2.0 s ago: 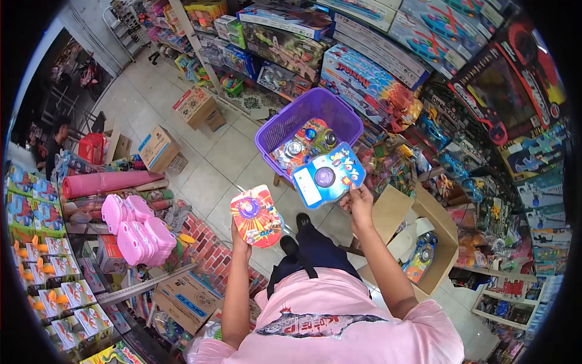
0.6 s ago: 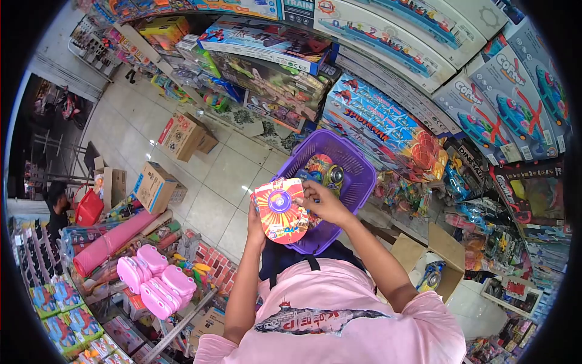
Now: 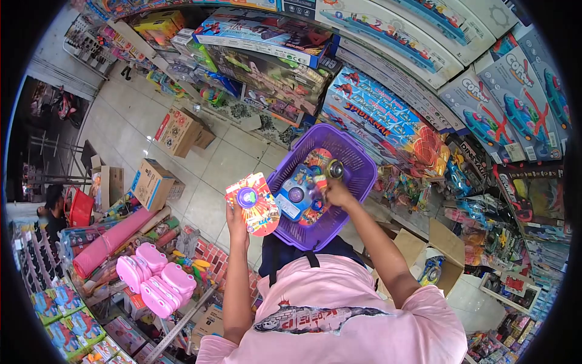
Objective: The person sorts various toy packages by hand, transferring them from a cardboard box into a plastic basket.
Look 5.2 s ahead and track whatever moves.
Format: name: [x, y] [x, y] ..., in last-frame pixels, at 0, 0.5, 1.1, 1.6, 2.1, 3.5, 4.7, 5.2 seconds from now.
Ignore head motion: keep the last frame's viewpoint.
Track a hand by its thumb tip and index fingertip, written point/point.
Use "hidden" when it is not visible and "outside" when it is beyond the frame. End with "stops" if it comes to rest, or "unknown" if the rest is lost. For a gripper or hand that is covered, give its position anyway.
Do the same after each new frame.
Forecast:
red-orange sunburst yo-yo package: [318, 189] [306, 213] [311, 218] stops
red-orange sunburst yo-yo package: [253, 205] [269, 207] [306, 188] [316, 160] [312, 155] stops
multicolored package with green yo-yo: hidden hidden [286, 212] [285, 208] [319, 186] [327, 171] hidden hidden
blue and orange package with silver yo-yo: hidden hidden hidden hidden hidden [404, 267] [399, 268] [398, 288]
left hand: [236, 201]/[238, 194] [251, 198]/[252, 193] [282, 189]/[279, 187] [275, 196]/[272, 193] [314, 184]/[306, 177] [282, 310]/[282, 311] [413, 282]/[403, 272] [414, 286]/[411, 278]
right hand: [324, 192]/[320, 188] [313, 205]/[319, 200] [322, 176]/[323, 180] [327, 156]/[335, 161] [326, 174]/[330, 173] [358, 294]/[358, 295] [414, 280]/[416, 277] [428, 298]/[427, 297]

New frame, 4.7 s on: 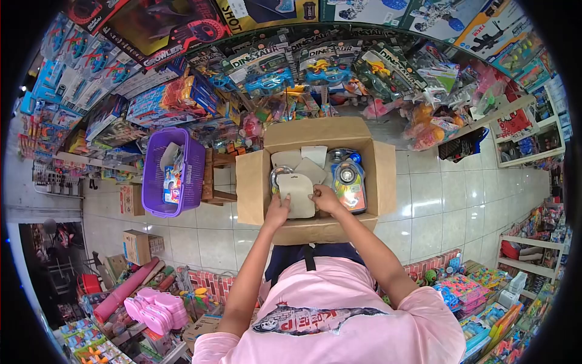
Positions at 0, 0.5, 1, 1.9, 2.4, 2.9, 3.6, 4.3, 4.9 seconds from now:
blue and orange package with silver yo-yo: [296, 195] [275, 213] [274, 227] [281, 209] [277, 210] [278, 208] [283, 209] stops
orange-yellow package with silver yo-yo: [281, 177] [281, 177] [287, 190] [285, 227] [280, 229] [281, 225] [292, 236] [287, 229] [285, 225]
small package with plain cardboard back: [311, 171] [311, 171] [311, 171] [311, 171] [308, 174] [300, 171] [271, 221] [277, 234] [274, 230]
orange-yellow package with silver yo-yo: [349, 185] [349, 185] [349, 185] [349, 185] [349, 185] [349, 185] [349, 185] [339, 183] [319, 171]
left hand: [290, 197]/[279, 194] [260, 198]/[264, 193] [258, 215]/[258, 210] [263, 215]/[266, 207] [259, 220]/[260, 211] [257, 215]/[261, 207] [259, 212]/[271, 201] [259, 207]/[271, 204] [257, 202]/[274, 195]
right hand: [310, 196]/[314, 192] [298, 203]/[292, 202] [287, 186]/[297, 180] [283, 208]/[287, 213] [314, 176]/[317, 182] [314, 172]/[311, 171] [279, 215]/[283, 211] [341, 189]/[361, 178] [332, 168]/[329, 167]

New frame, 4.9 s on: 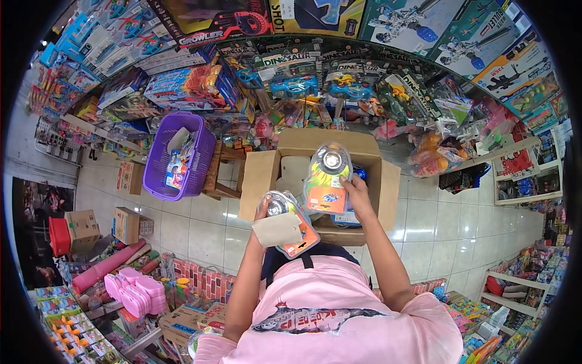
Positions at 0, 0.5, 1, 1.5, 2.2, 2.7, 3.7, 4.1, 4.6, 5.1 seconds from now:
blue and orange package with silver yo-yo: [291, 210] [257, 214] [185, 222] [155, 224] [140, 193] hidden hidden hidden hidden hidden
orange-yellow package with silver yo-yo: [288, 226] [259, 233] [190, 240] [159, 238] [141, 205] [150, 177] [179, 164] stops
small package with plain cardboard back: [276, 229] [248, 240] [190, 248] [163, 246] [148, 218] [159, 184] [181, 177] [167, 176] stops
orange-yellow package with silver yo-yo: [329, 179] [278, 193] [198, 200] [164, 191] [170, 170] [144, 153] hidden hidden hidden hidden
left hand: [265, 199]/[282, 195] [224, 212]/[249, 206] [160, 229]/[178, 219] [135, 231]/[147, 223] [120, 200]/[132, 193] [136, 168]/[149, 168] [148, 192]/[146, 189] [204, 266]/[205, 272] [212, 274]/[215, 276] [226, 203]/[229, 203]
right hand: [342, 178]/[338, 177] [291, 187]/[288, 186] [208, 192]/[208, 192] [170, 185]/[174, 185] [172, 169]/[177, 168] [142, 176]/[146, 157] [175, 167]/[171, 156] [256, 240]/[263, 237] [294, 278]/[298, 281] [377, 250]/[382, 247]

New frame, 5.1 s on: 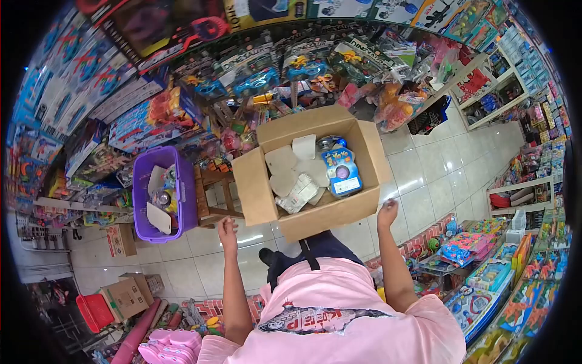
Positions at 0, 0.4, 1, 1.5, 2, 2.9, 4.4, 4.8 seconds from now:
small red and white yo-yo package: [298, 193] [302, 191] [302, 180] [261, 193] [263, 206] [253, 196] [263, 188] [264, 193]
small blue yo-yo package: hidden hidden hidden [306, 192] [294, 184] [268, 210] hidden hidden
small blue yo-yo package: hidden hidden hidden [281, 160] [281, 160] [281, 160] [276, 211] [278, 217]
left hand: [228, 219]/[230, 218] [293, 184]/[293, 185] [289, 175]/[300, 181] [267, 195]/[262, 189] [270, 210]/[265, 203] [267, 212]/[263, 205] [264, 209]/[271, 201] [265, 214]/[271, 208]
right hand: [386, 204]/[389, 199] [331, 171]/[329, 166] [319, 180]/[318, 169] [296, 183]/[300, 179] [297, 180]/[299, 178] [296, 178]/[293, 170] [313, 181]/[308, 175] [308, 145]/[307, 147]

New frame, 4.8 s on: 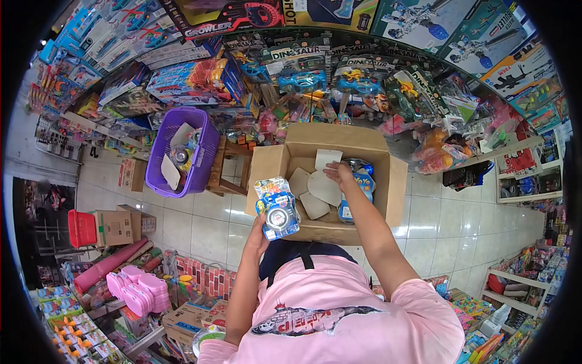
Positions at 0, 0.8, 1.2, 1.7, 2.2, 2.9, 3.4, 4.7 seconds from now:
small red and white yo-yo package: [273, 189] [279, 184] [285, 185] [284, 188] [268, 191] [189, 205] [147, 213] [134, 158]
small blue yo-yo package: [278, 216] [277, 214] [281, 200] [286, 201] [271, 204] [197, 216] [154, 221] [134, 165]
white package with dark blue yo-yo: [328, 161] [303, 211] [297, 225] [296, 226] [280, 228] [193, 234] [142, 234] [116, 163]
large blue yo-yo package: [358, 196] [358, 196] [358, 196] [357, 196] [351, 189] [250, 177] [183, 177] [160, 161]
left hand: [262, 212]/[272, 208] [269, 204]/[282, 200] [268, 206]/[286, 203] [273, 210]/[281, 206] [260, 217]/[267, 213] [190, 232]/[196, 226] [151, 235]/[155, 229] [132, 176]/[137, 172]
right hand: [334, 160]/[333, 160] [313, 198]/[307, 180] [303, 211]/[298, 200] [336, 197]/[360, 191] [351, 193]/[356, 187] [270, 178]/[262, 175] [190, 174]/[190, 175] [137, 152]/[143, 157]

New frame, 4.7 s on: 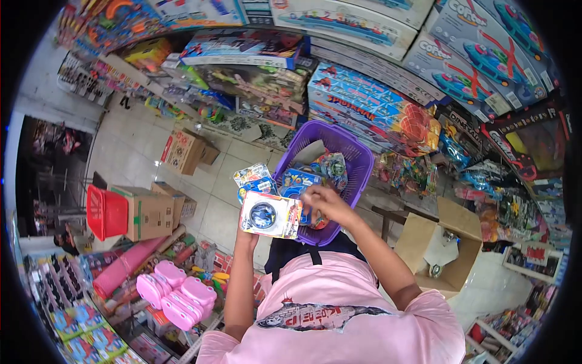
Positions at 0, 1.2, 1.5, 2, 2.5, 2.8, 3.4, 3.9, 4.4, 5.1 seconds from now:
small red and white yo-yo package: [252, 177] [256, 144] [265, 144] [261, 144] [259, 141] [268, 144] [249, 160] [260, 163] [334, 183] [334, 191]
small blue yo-yo package: hidden hidden hidden [256, 167] [253, 166] [261, 168] [317, 159] [311, 154] [311, 154] hidden
small blue yo-yo package: [256, 191] [247, 165] [253, 164] [322, 157] [324, 152] [324, 152] hidden hidden hidden hidden
white package with dark blue yo-yo: [270, 216] [286, 135] [254, 123] [254, 123] [254, 123] [254, 123] [254, 123] [254, 123] hidden hidden
left hand: [249, 206]/[255, 199] [237, 159]/[251, 159] [249, 159]/[260, 157] [247, 161]/[256, 157] [243, 161]/[251, 155] [252, 165]/[259, 158] [244, 168]/[248, 158] [252, 170]/[257, 161] [316, 198]/[322, 181] [339, 254]/[341, 251]
right hand: [304, 199]/[305, 203] [322, 166]/[324, 166] [267, 176]/[271, 174] [334, 169]/[331, 168] [317, 164]/[318, 162] [280, 167]/[283, 171] [323, 159]/[321, 163] [266, 173]/[270, 176] [344, 197]/[342, 197] [355, 281]/[353, 279]

